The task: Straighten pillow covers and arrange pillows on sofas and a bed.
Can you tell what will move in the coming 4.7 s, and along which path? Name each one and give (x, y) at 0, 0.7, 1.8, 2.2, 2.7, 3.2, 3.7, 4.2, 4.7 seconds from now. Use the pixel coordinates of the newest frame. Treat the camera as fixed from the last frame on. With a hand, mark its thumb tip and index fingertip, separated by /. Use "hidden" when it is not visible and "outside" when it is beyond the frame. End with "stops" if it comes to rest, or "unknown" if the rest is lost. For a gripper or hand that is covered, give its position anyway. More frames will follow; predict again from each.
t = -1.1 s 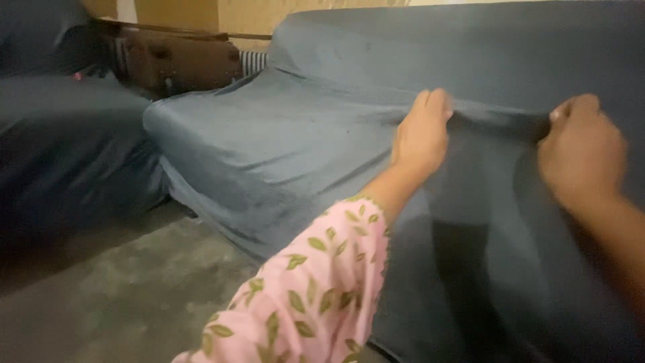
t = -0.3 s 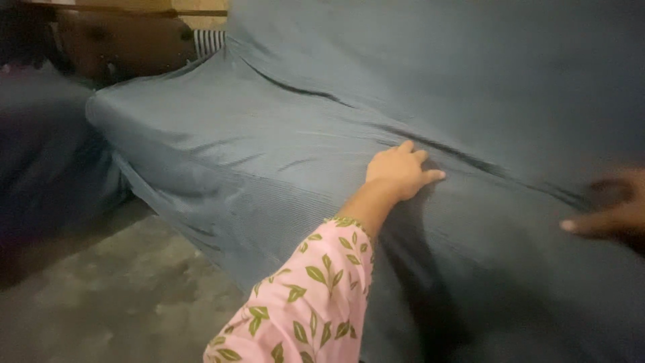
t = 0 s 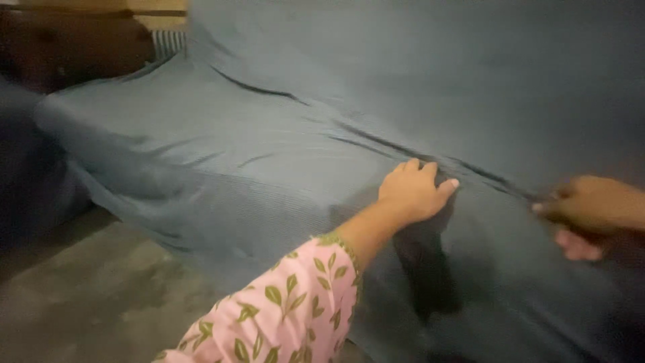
blue-gray sofa cover: (403, 149) (390, 143) (376, 159) (371, 157) (381, 162) (404, 162) (400, 162) (405, 160) (396, 149)
left hand: (455, 184)/(428, 174) (518, 204)/(500, 183) (578, 256)/(581, 224) (630, 307)/(612, 257) outside outside outside outside outside
right hand: (544, 208)/(556, 217) (577, 183)/(621, 150) outside outside outside outside outside outside outside

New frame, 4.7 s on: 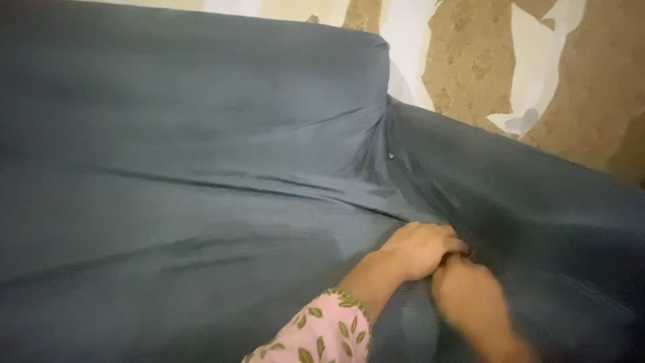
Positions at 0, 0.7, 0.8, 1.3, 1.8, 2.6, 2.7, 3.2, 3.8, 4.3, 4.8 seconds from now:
blue-gray sofa cover: (202, 187) (209, 179) (209, 183) (170, 186) (180, 196) (170, 184) (161, 182) (143, 176) (156, 197) (117, 191) (115, 182)
left hand: (445, 257)/(456, 248) (459, 262)/(453, 252) (458, 257)/(456, 248) (443, 276)/(445, 256) (246, 249)/(249, 233) (205, 219)/(211, 210) (163, 232)/(171, 214) (147, 168)/(145, 159) (187, 232)/(180, 233) (126, 235)/(121, 232) (86, 224)/(73, 242)
right hand: (436, 280)/(443, 275) (437, 285)/(455, 281) (443, 277)/(467, 290) (449, 278)/(460, 255) (274, 245)/(279, 226) (278, 216)/(295, 202) (274, 221)/(288, 200) (198, 190)/(211, 188) (216, 244)/(233, 244) (167, 227)/(183, 227) (202, 201)/(217, 196)

